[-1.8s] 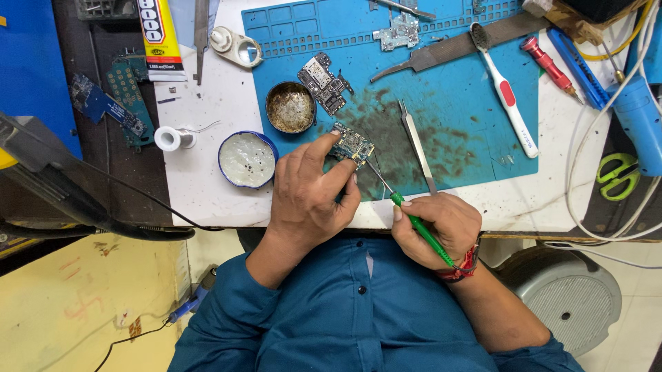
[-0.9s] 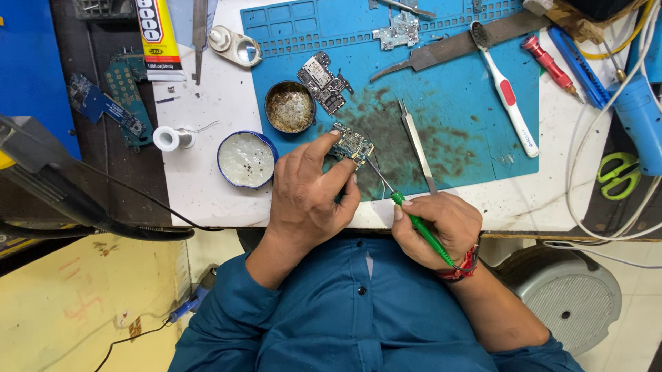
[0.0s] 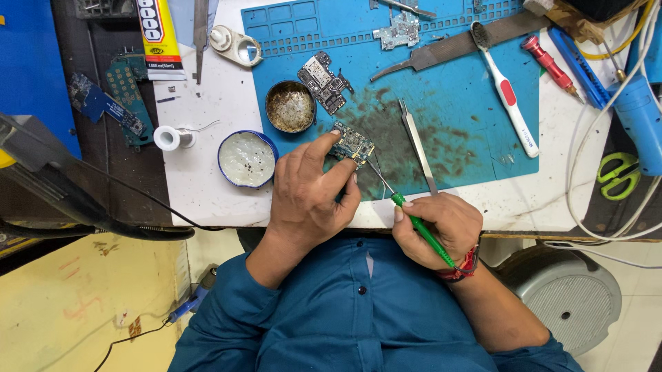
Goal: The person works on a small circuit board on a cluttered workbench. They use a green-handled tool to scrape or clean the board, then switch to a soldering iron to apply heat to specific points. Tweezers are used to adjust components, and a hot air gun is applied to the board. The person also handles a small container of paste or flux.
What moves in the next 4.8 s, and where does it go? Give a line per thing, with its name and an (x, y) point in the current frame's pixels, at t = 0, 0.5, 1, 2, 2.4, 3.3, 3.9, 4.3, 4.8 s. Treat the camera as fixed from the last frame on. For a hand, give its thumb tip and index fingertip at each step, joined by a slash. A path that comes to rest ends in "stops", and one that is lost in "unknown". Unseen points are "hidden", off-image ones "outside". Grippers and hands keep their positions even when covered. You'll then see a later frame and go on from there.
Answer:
small green circuit board: (353, 145) (353, 144) (353, 144) (352, 143) (352, 143) (347, 133) (337, 134) (340, 132) (344, 130)
green-handled soldering tool: (416, 221) (416, 221) (416, 222) (417, 221) (416, 221) (444, 226) outside outside outside
left hand: (351, 179)/(351, 162) (351, 179)/(351, 163) (351, 179)/(351, 162) (351, 178)/(350, 160) (351, 178)/(351, 160) (352, 178)/(347, 155) (362, 178)/(335, 146) (359, 179)/(343, 145) (365, 176)/(345, 130)
right hand: (400, 207)/(407, 203) (400, 207)/(408, 203) (401, 206)/(408, 205) (400, 205)/(408, 203) (399, 205)/(407, 203) (425, 207)/(433, 205) outside outside outside

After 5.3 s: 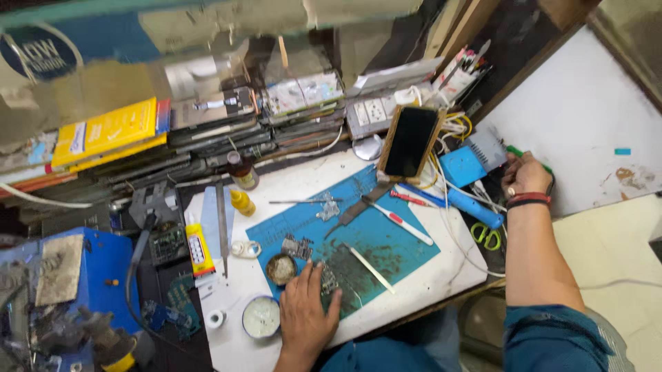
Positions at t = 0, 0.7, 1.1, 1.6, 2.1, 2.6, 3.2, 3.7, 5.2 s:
green-handled soldering tool: (525, 157) (537, 167) (537, 167) (537, 167) (537, 167) hidden hidden hidden hidden
grey soldering iron: (143, 238) (143, 238) (149, 256) (346, 309) (415, 271) (387, 308) (384, 312) (383, 313) (394, 308)
left hand: (337, 291)/(317, 262) (292, 328)/(275, 310) (141, 272)/(126, 263) (358, 353)/(360, 339) (357, 364)/(357, 359) (324, 307)/(319, 298) (324, 307)/(318, 293) (325, 307)/(320, 297) (336, 300)/(315, 277)
right hand: (528, 150)/(515, 153) (372, 295)/(371, 282) (362, 347)/(360, 341) (349, 329)/(349, 309) (394, 268)/(395, 253) (361, 303)/(363, 296) (357, 306)/(361, 300) (357, 307)/(360, 302) (369, 301)/(372, 294)

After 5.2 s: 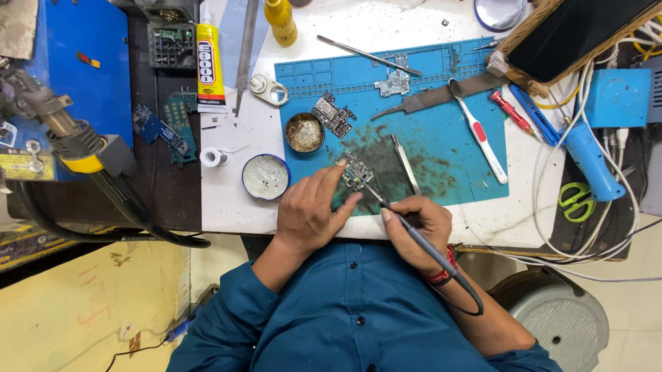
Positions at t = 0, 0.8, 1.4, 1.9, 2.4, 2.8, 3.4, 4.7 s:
left hand: (352, 196)/(341, 162) (355, 202)/(352, 190) stops

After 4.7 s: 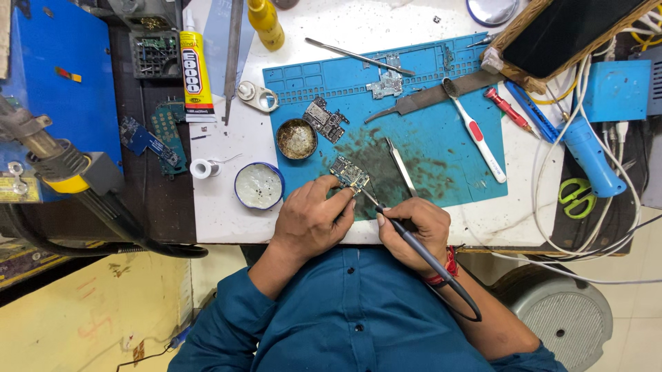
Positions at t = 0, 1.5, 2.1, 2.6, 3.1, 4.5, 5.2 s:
small green circuit board: (349, 176) (350, 192) stops
left hand: (352, 203)/(349, 193) (353, 209)/(343, 174) stops

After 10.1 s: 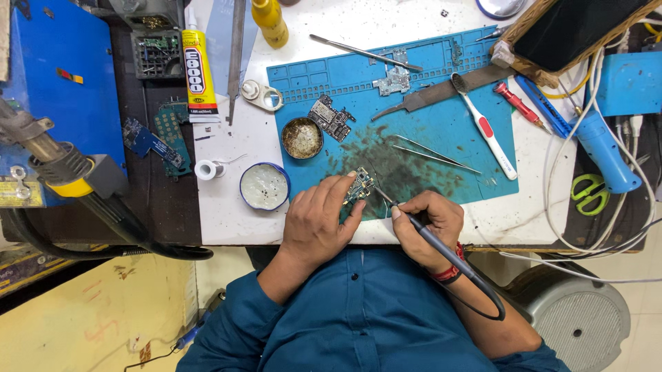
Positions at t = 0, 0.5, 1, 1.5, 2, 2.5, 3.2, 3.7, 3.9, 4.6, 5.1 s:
grey soldering iron: (426, 234) (426, 234) (425, 232) (424, 231) (424, 231) (425, 231) (425, 231) (423, 230) (423, 230) (438, 237) (404, 258)
left hand: (361, 205)/(351, 173) (360, 204)/(351, 173) (360, 203)/(350, 173) (361, 203)/(349, 172) (360, 203)/(349, 172) (360, 203)/(349, 172) (361, 202)/(349, 171) (360, 202)/(349, 171) (360, 202)/(350, 171) (359, 209)/(349, 178) (359, 239)/(360, 230)
right hand: (397, 209)/(404, 210) (398, 209)/(404, 212) (398, 208)/(405, 209) (398, 207)/(405, 210) (397, 207)/(404, 210) (396, 207)/(404, 209) (396, 207)/(403, 208) (396, 207)/(402, 208) (397, 206)/(404, 208) (406, 207)/(415, 205) (373, 234)/(381, 223)

